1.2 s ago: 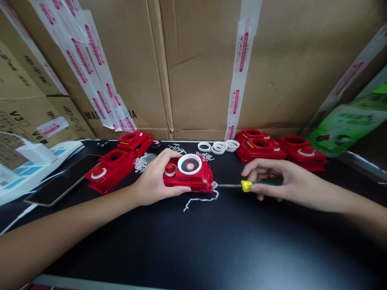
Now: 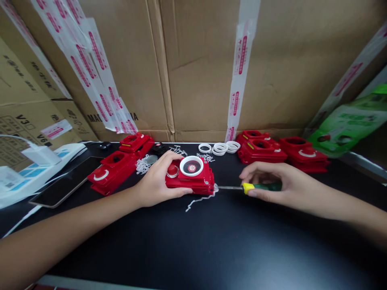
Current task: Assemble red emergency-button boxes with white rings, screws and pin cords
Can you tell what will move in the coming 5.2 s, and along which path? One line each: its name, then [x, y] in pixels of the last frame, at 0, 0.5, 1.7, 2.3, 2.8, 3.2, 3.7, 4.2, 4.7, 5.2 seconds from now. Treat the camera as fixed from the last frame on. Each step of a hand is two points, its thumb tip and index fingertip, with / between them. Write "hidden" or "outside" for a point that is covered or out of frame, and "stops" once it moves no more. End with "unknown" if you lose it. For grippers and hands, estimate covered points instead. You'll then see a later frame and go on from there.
red button box with white ring: [192, 176] [191, 176] [192, 179] [189, 175] [184, 174] [184, 174] [184, 174] [184, 174] [184, 174] [176, 177]
white cord: [201, 198] [201, 198] [201, 198] [201, 198] [209, 197] [204, 190] [198, 191] [202, 192] [198, 193] [148, 171]
left hand: [191, 190]/[185, 162] [192, 191]/[185, 162] [191, 192]/[186, 163] [188, 183]/[183, 154] [196, 211]/[201, 212] [192, 202]/[199, 203] [188, 194]/[198, 198] [204, 227]/[203, 237] [194, 214]/[200, 211] [133, 134]/[125, 119]
right hand: [246, 196]/[242, 183] [247, 197]/[242, 181] [249, 201]/[249, 192] [249, 189]/[246, 183] [247, 190]/[245, 186] [245, 187]/[241, 180] [227, 157]/[222, 155] [225, 166]/[214, 161] stops

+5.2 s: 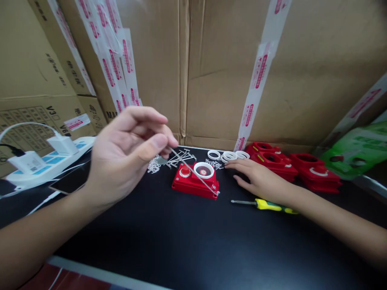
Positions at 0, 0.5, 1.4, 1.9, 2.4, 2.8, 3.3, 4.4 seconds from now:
white cord: [193, 172] [198, 213] [211, 241] [214, 244] [218, 247] [215, 232] [213, 231] [219, 233]
left hand: [171, 137]/[166, 124] [205, 197]/[197, 188] [220, 233]/[226, 240] [220, 238]/[228, 240] [215, 232]/[225, 242] [173, 159]/[175, 158] [172, 162]/[175, 163] [195, 166]/[189, 153]
right hand: [235, 177]/[224, 170] [239, 173]/[230, 170] [215, 254]/[217, 240] [217, 255]/[223, 247] [217, 246]/[230, 258] [218, 243]/[248, 245] [216, 243]/[218, 262] [222, 218]/[234, 240]

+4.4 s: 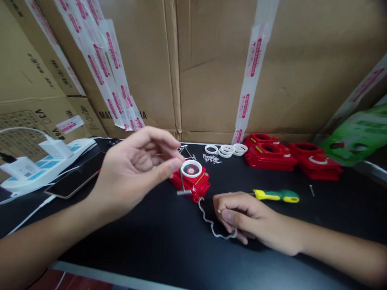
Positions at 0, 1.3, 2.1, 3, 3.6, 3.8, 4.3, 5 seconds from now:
white cord: [213, 229] [217, 217] [214, 213] [214, 210] [214, 210] [214, 211] [212, 208] [212, 212]
T-shaped metal pin: [183, 182] [207, 214] [205, 220] [205, 226] [204, 228] [203, 229] [209, 227] [213, 234]
left hand: [185, 162]/[178, 148] [206, 203]/[207, 197] [208, 209]/[207, 207] [210, 214]/[208, 212] [210, 217]/[209, 216] [210, 218]/[210, 215] [210, 217]/[208, 210] [211, 217]/[210, 212]
right hand: [218, 213]/[231, 234] [213, 205]/[239, 218] [213, 214]/[237, 227] [216, 222]/[244, 229] [214, 221]/[241, 234] [214, 223]/[242, 233] [212, 207]/[235, 231] [214, 210]/[236, 236]

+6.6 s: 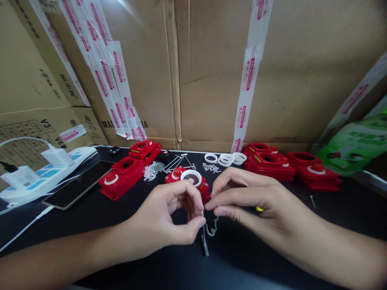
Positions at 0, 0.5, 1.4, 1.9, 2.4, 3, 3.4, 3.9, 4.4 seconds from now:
white cord: [213, 230] [216, 229] [216, 235] [216, 237] [215, 237] [216, 237] [208, 223] [207, 221] [207, 218]
T-shaped metal pin: [204, 236] [204, 237] [206, 239] [208, 241] [208, 238] [208, 239] [217, 241] [209, 238] [205, 232]
left hand: [204, 224]/[200, 213] [206, 225]/[201, 215] [206, 228]/[201, 219] [210, 229]/[205, 222] [208, 224]/[202, 218] [209, 223]/[206, 219] [209, 225]/[209, 223] [209, 227]/[209, 221] [205, 222]/[206, 217]
right hand: [214, 205]/[207, 213] [215, 210]/[218, 217] [211, 215]/[215, 221] [204, 232]/[215, 226] [205, 226]/[212, 225] [202, 225]/[209, 220] [201, 227]/[210, 227] [203, 224]/[212, 221] [202, 232]/[211, 222]

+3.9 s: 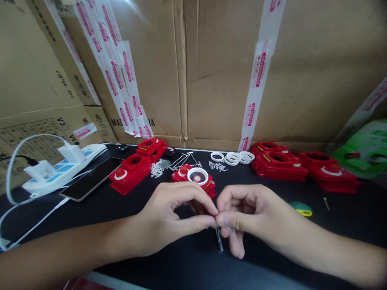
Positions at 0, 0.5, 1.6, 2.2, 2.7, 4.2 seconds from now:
white cord: [216, 219] [216, 215] [213, 227] [219, 224] [220, 227] [217, 232]
T-shaped metal pin: [218, 235] [214, 230] [214, 237] [213, 242] [212, 243] [187, 232]
left hand: [218, 225]/[218, 219] [214, 219]/[215, 215] [217, 223]/[219, 217] [220, 229]/[214, 225] [219, 229]/[215, 228] [207, 203]/[202, 209]
right hand: [213, 221]/[221, 220] [211, 229]/[220, 220] [215, 229]/[219, 221] [215, 226]/[219, 232] [217, 246]/[222, 233] [214, 245]/[208, 244]

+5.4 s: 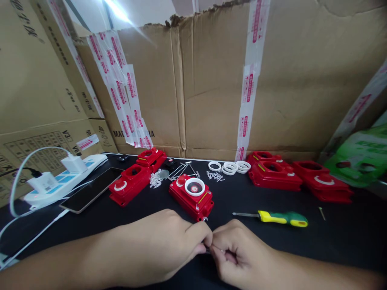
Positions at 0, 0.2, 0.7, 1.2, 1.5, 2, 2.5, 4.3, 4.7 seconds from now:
white cord: [206, 221] [206, 225] [206, 227] [201, 251] [205, 263] [213, 275] [220, 253] [210, 232] [210, 234]
T-shaped metal pin: [207, 251] [205, 251] [205, 249] [204, 250] [173, 244] hidden hidden hidden hidden
left hand: [197, 248]/[206, 249] [188, 249]/[197, 254] [195, 249]/[192, 250] [187, 283]/[196, 289] outside outside [221, 272]/[233, 271] [214, 259]/[212, 284] [211, 251]/[210, 283]
right hand: [222, 264]/[236, 267] [221, 259]/[233, 262] [204, 244]/[231, 255] [206, 226]/[214, 251] [208, 232]/[214, 255] [212, 240]/[202, 258] [209, 258]/[199, 260] [229, 277]/outside [222, 257]/[241, 281]

